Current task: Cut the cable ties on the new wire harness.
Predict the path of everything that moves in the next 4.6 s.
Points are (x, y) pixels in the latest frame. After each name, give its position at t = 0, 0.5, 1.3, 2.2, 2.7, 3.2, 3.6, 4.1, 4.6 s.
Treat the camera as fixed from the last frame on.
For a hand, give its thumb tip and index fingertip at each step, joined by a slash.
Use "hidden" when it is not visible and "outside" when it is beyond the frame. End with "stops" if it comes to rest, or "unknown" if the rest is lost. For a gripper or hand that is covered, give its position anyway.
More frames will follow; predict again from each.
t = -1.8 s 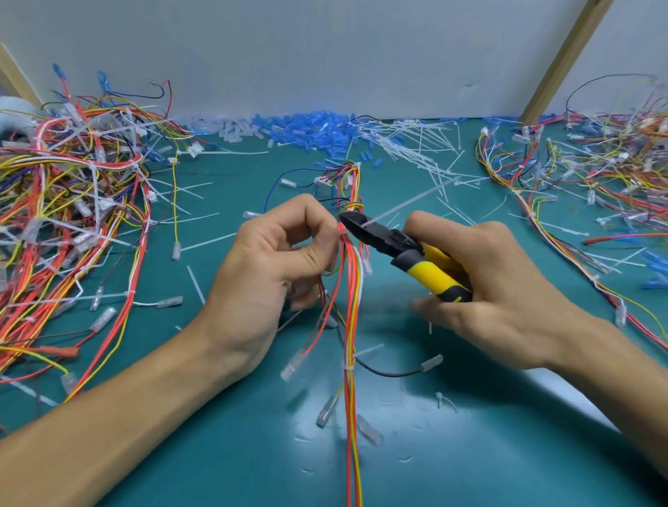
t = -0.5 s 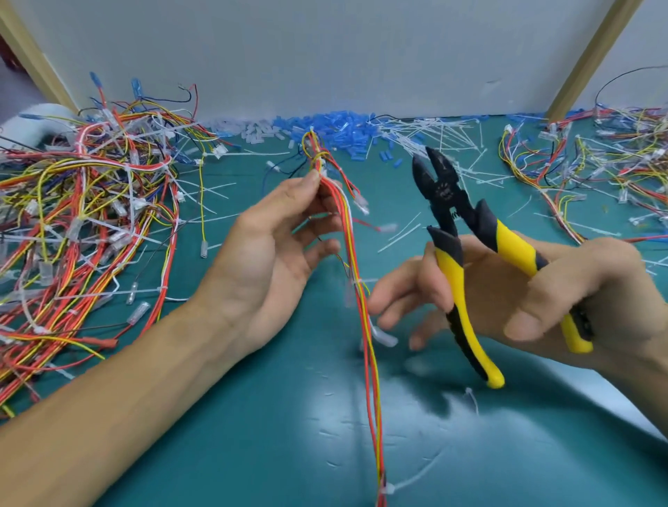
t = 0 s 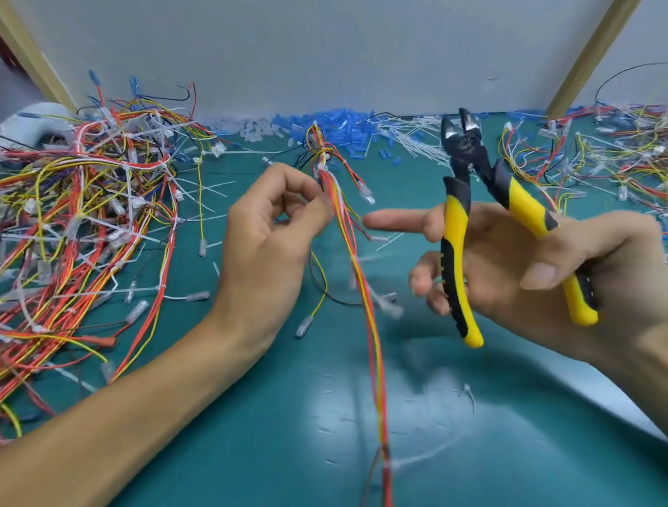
yellow and black diagonal cutters: (491, 209) (453, 266) (486, 210) (461, 212) (447, 226) (426, 251) (432, 251) (426, 254) (424, 258)
red and yellow wire harness: (355, 261) (396, 308) (399, 280) (341, 222) (339, 208) (365, 227) (366, 231) (357, 236) (358, 232)
left hand: (332, 198)/(322, 209) (410, 303)/(376, 292) (406, 271)/(396, 292) (334, 209)/(340, 197) (325, 197)/(331, 179) (357, 223)/(363, 190) (364, 226)/(367, 196) (342, 212)/(339, 244) (347, 220)/(350, 248)
right hand: (479, 276)/(392, 232) (488, 313)/(430, 304) (474, 267)/(434, 245) (437, 256)/(445, 234) (422, 261)/(437, 234) (416, 291)/(407, 257) (430, 303)/(411, 262) (454, 285)/(427, 261) (437, 295)/(420, 274)

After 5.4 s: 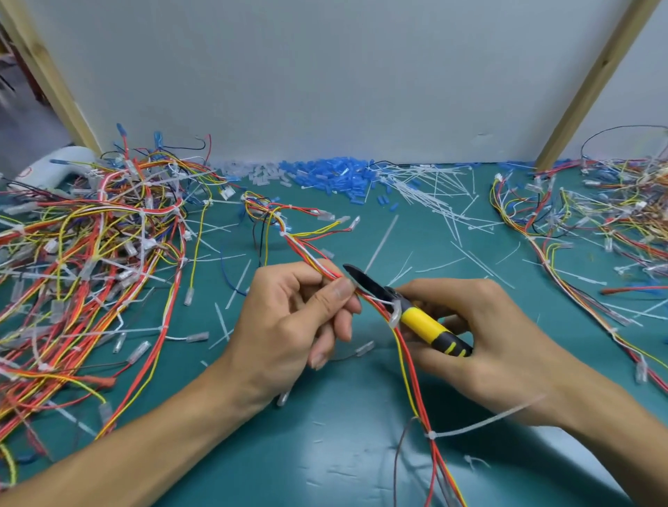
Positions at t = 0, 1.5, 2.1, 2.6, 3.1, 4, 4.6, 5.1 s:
red and yellow wire harness: (360, 293) (367, 290) (340, 300) (344, 300) (345, 292) (368, 301) (377, 306) (377, 307)
left hand: (353, 281)/(354, 313) (355, 276)/(350, 286) (341, 274)/(344, 294) (345, 284)/(346, 302) (333, 260)/(335, 292) (358, 293)/(349, 294) (364, 299)/(356, 303) (358, 301)/(350, 304)
right hand: (408, 345)/(402, 336) (396, 355)/(418, 331) (412, 340)/(400, 330) (410, 349)/(409, 331) (406, 338)/(397, 326) (401, 345)/(411, 324) (410, 366)/(396, 326) (405, 375)/(390, 332)

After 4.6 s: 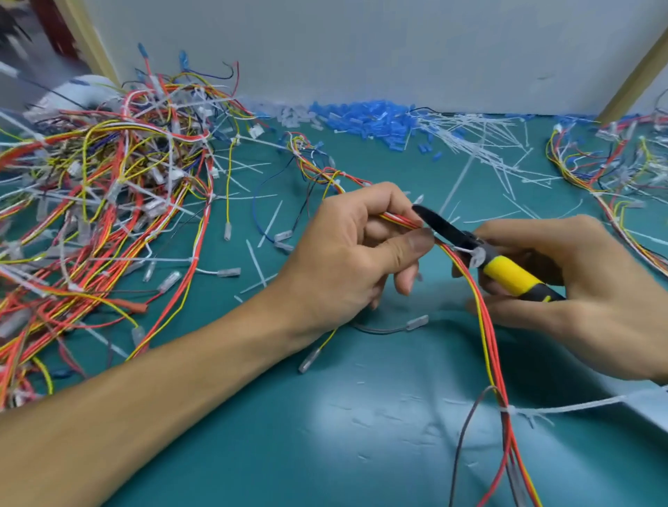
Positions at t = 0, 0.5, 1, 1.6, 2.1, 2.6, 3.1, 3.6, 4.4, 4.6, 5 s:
yellow and black diagonal cutters: (488, 259) (484, 257) (487, 258) (498, 267) (494, 262) (501, 265) (509, 267) (510, 261) (478, 253) (478, 254) (494, 266)
red and yellow wire harness: (438, 243) (437, 245) (439, 246) (438, 247) (440, 245) (440, 218) (448, 239) (453, 228) (434, 239) (426, 234) (426, 243)
left hand: (423, 234)/(414, 239) (413, 238)/(405, 241) (422, 240)/(408, 242) (429, 233)/(407, 241) (426, 237)/(411, 239) (422, 202)/(401, 223) (441, 219)/(411, 222) (444, 205)/(408, 223) (427, 232)/(407, 191) (421, 227)/(408, 191) (422, 239)/(417, 202)
right hand: (473, 311)/(455, 269) (473, 316)/(450, 274) (476, 307)/(469, 274) (490, 312)/(453, 300) (486, 307)/(486, 290) unknown

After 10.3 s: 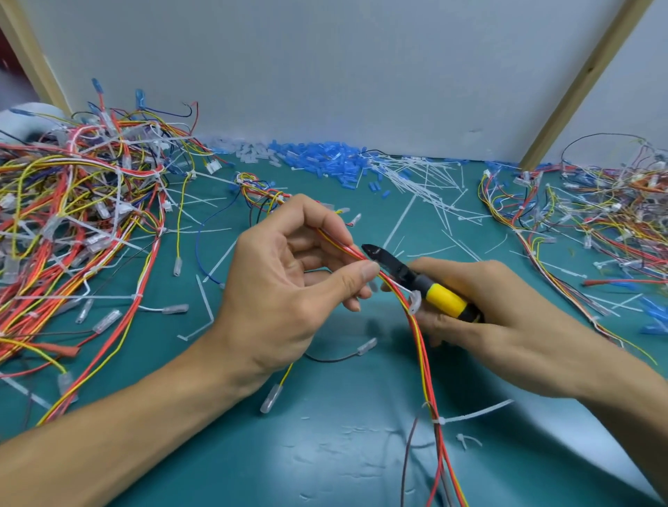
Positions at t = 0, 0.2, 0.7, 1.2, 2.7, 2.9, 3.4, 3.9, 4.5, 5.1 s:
yellow and black diagonal cutters: (426, 287) (431, 298) (428, 290) (436, 300) (471, 262) (475, 248) (486, 244) (474, 246) (441, 266) (426, 290)
red and yellow wire harness: (382, 276) (385, 274) (386, 277) (390, 279) (321, 217) (326, 230) (375, 268) (359, 277) (318, 229) (331, 234)
left hand: (373, 269)/(344, 245) (374, 267)/(343, 243) (373, 270)/(343, 246) (376, 270)/(346, 247) (310, 215)/(281, 199) (316, 224)/(289, 190) (389, 294)/(402, 272) (391, 309)/(387, 287) (358, 252)/(347, 227) (364, 259)/(354, 223)
right hand: (400, 307)/(406, 309) (415, 315)/(428, 330) (408, 313)/(418, 328) (416, 324)/(433, 338) (432, 276)/(451, 304) (429, 270)/(449, 291) (440, 241)/(449, 252) (428, 265)/(428, 274) (412, 293)/(413, 278) (403, 308)/(425, 314)

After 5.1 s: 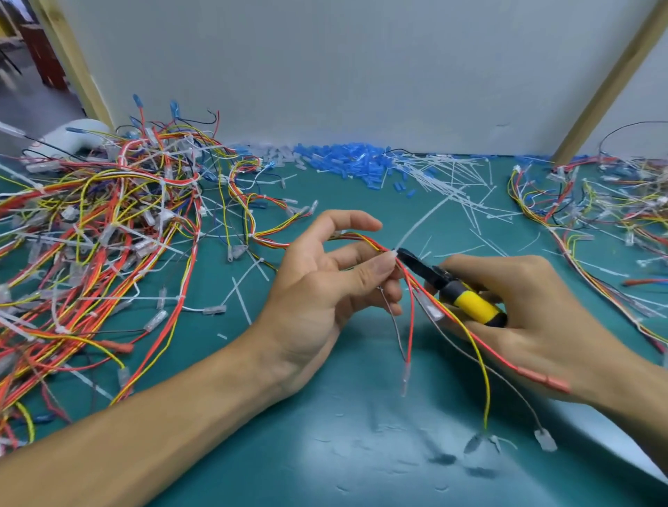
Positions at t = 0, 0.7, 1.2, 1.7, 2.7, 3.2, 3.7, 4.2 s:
red and yellow wire harness: (360, 238) (372, 251) (379, 252) (381, 254) (378, 253) (385, 257) (388, 260) (373, 231)
left hand: (394, 263)/(382, 226) (395, 280)/(400, 248) (399, 286)/(409, 249) (398, 281)/(408, 249) (395, 281)/(404, 250) (405, 290)/(412, 257) (406, 291)/(414, 259) (397, 262)/(373, 222)
right hand: (432, 309)/(455, 315) (427, 317)/(439, 314) (439, 319)/(450, 320) (444, 324)/(455, 324) (440, 319)/(451, 321) (444, 318)/(453, 322) (455, 319)/(462, 324) (427, 299)/(447, 305)

